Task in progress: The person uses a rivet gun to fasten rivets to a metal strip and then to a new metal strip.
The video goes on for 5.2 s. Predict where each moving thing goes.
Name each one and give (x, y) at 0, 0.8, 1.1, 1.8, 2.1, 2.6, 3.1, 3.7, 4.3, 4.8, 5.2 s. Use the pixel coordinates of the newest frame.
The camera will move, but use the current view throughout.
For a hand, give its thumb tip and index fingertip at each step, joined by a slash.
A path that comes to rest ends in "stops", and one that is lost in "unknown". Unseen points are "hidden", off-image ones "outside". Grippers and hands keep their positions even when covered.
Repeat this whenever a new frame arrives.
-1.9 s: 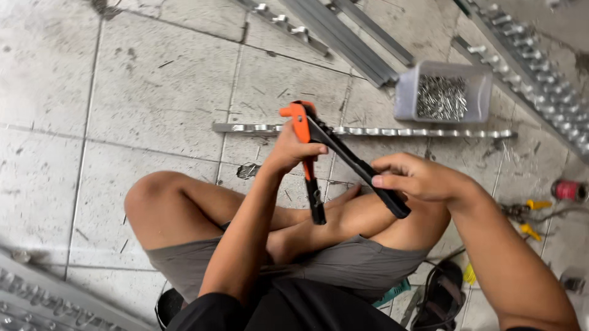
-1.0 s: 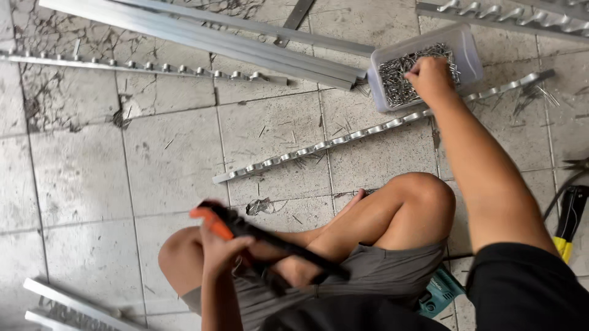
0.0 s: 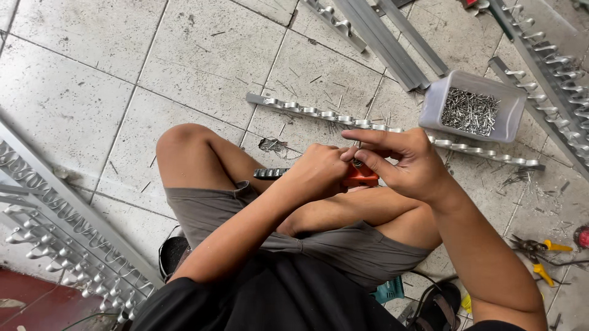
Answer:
orange and black rivet gun: (345, 177) (332, 136) (317, 135) (316, 122) (323, 122) (323, 137) (322, 138) (325, 141) (322, 141) (322, 140) (364, 144)
left hand: (342, 187)/(343, 169) (345, 103)/(337, 117) (315, 103)/(319, 102) (301, 96)/(316, 100) (296, 91)/(321, 107) (312, 100)/(325, 113) (306, 102)/(321, 118) (311, 104)/(324, 118) (311, 104)/(324, 119) (310, 103)/(324, 119) (350, 148)/(353, 139)
right hand: (357, 151)/(343, 132) (326, 175)/(325, 159) (312, 165)/(326, 168) (320, 151)/(338, 149) (325, 151)/(337, 142) (318, 167)/(332, 166) (322, 170)/(331, 173) (316, 172)/(334, 175) (317, 173)/(326, 179) (321, 171)/(331, 175) (403, 193)/(394, 186)

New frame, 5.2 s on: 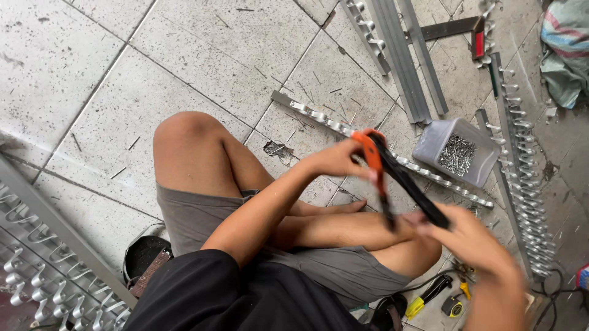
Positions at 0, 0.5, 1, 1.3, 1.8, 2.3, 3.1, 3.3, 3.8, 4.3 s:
orange and black rivet gun: (387, 172) (367, 173) (349, 175) (338, 175) (355, 146) (347, 151) (339, 148) (342, 149) (338, 166) (321, 199)
metal strip with wavy hooks: (391, 155) (396, 154) (282, 184) (118, 198) (81, 237) (70, 218) hidden hidden hidden (40, 155)
metal strip with wavy hooks: (366, 32) (366, 32) (366, 32) (366, 32) (366, 32) (366, 32) outside outside (340, 42) (338, 49)
left hand: (373, 174)/(371, 162) (332, 113)/(331, 113) (181, 230)/(175, 227) (159, 318)/(135, 323) outside outside (333, 28)/(342, 15) (332, 71)/(338, 66) (367, 133)/(392, 103) (294, 155)/(273, 131)

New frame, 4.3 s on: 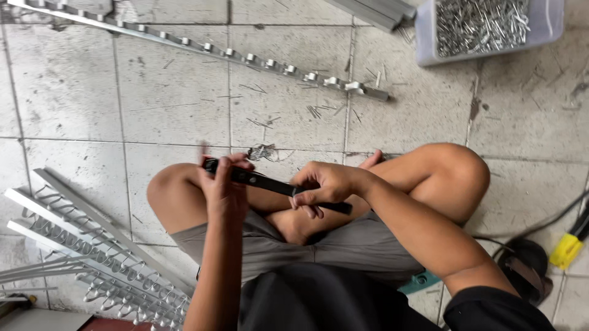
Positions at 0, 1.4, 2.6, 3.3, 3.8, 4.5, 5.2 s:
orange and black rivet gun: (267, 184) (228, 257) (240, 247) (316, 178) (327, 176) (354, 213) (383, 254)
metal strip with wavy hooks: (198, 48) (164, 149) (186, 124) (223, 127) stops
small silver rivet: hidden hidden hidden hidden (332, 175) (358, 214) (377, 243)
left hand: (225, 158)/(206, 148) (260, 256)/(246, 247) (281, 243)/(254, 237) (337, 185)/(316, 179) (332, 189)/(322, 179) (341, 229)/(335, 223) (372, 279)/(377, 247)
right hand: (293, 201)/(298, 208) (294, 139)/(293, 131) (319, 122)/(319, 109) (458, 32)/(451, 32) (335, 182)/(326, 161) (317, 259)/(308, 254) (381, 241)/(376, 234)

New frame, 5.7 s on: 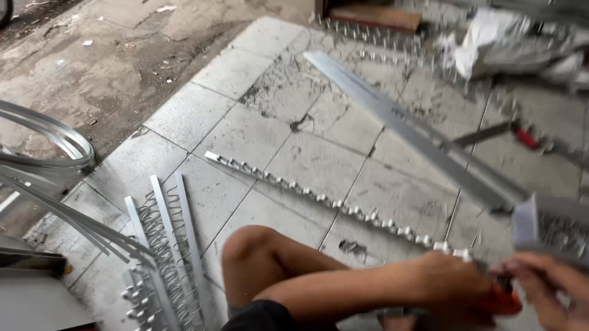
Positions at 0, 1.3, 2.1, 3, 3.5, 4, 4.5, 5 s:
orange and black rivet gun: (495, 300) (548, 224) (519, 244) (475, 290) (489, 285) (484, 295) (484, 288) (485, 296)
small silver rivet: hidden (511, 206) (503, 187) hidden hidden hidden hidden hidden
left hand: (485, 317)/(480, 299) (572, 236)/(547, 220) (549, 229)/(516, 234) (442, 249)/(442, 244) (447, 254)/(446, 239) (476, 229)/(477, 260) (466, 242)/(481, 269) (465, 240)/(480, 269)
right hand: (513, 262)/(501, 260) (460, 285)/(457, 276) (462, 289)/(457, 269) (481, 307)/(464, 322) (492, 296)/(500, 326) outside (483, 314)/(502, 329) (481, 328)/outside

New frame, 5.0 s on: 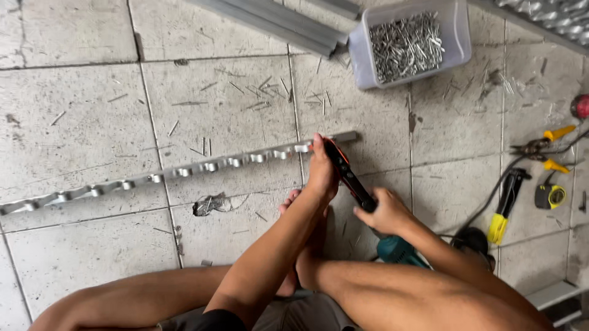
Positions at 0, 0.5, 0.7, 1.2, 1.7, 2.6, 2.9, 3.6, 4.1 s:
orange and black rivet gun: (350, 178) (354, 182) (351, 179) (343, 162) (284, 198) (349, 201) (347, 200) (347, 205) (349, 205)
left hand: (316, 136)/(339, 150) (318, 139)/(339, 154) (319, 138)/(340, 153) (354, 170)/(337, 144) (276, 176)/(265, 167) (345, 206)/(334, 195) (345, 208)/(332, 192) (343, 213)/(333, 196) (344, 221)/(336, 197)
right hand: (355, 209)/(366, 204) (373, 219)/(367, 200) (358, 211)/(369, 210) (366, 205)/(374, 208) (376, 74)/(381, 69) (317, 180)/(315, 176) (322, 181)/(313, 177) (322, 176)/(321, 170) (320, 170)/(315, 165)

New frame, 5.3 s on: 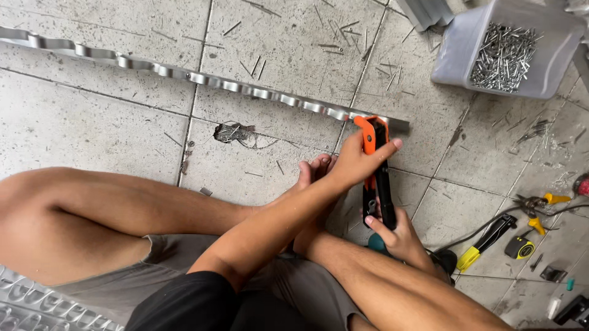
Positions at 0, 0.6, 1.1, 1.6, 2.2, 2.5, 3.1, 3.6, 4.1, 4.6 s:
orange and black rivet gun: (375, 170) (372, 167) (374, 167) (370, 167) (370, 167) (366, 166) (368, 169) (372, 165) (366, 158) (410, 170)
left hand: (399, 144)/(381, 150) (387, 135)/(378, 146) (385, 132)/(376, 148) (388, 129)/(374, 135) (371, 115)/(379, 138) (370, 111)/(380, 137) (366, 115)/(376, 138) (363, 113)/(372, 136) (363, 115)/(375, 139) (422, 175)/(415, 142)
right hand: (362, 217)/(367, 221) (370, 198)/(372, 213) (370, 198)/(374, 215) (361, 196)/(366, 213) (388, 204)/(388, 199) (342, 200)/(357, 203) (341, 206)/(354, 210) (391, 188)/(389, 187) (352, 189)/(365, 199) (456, 217)/(439, 212)

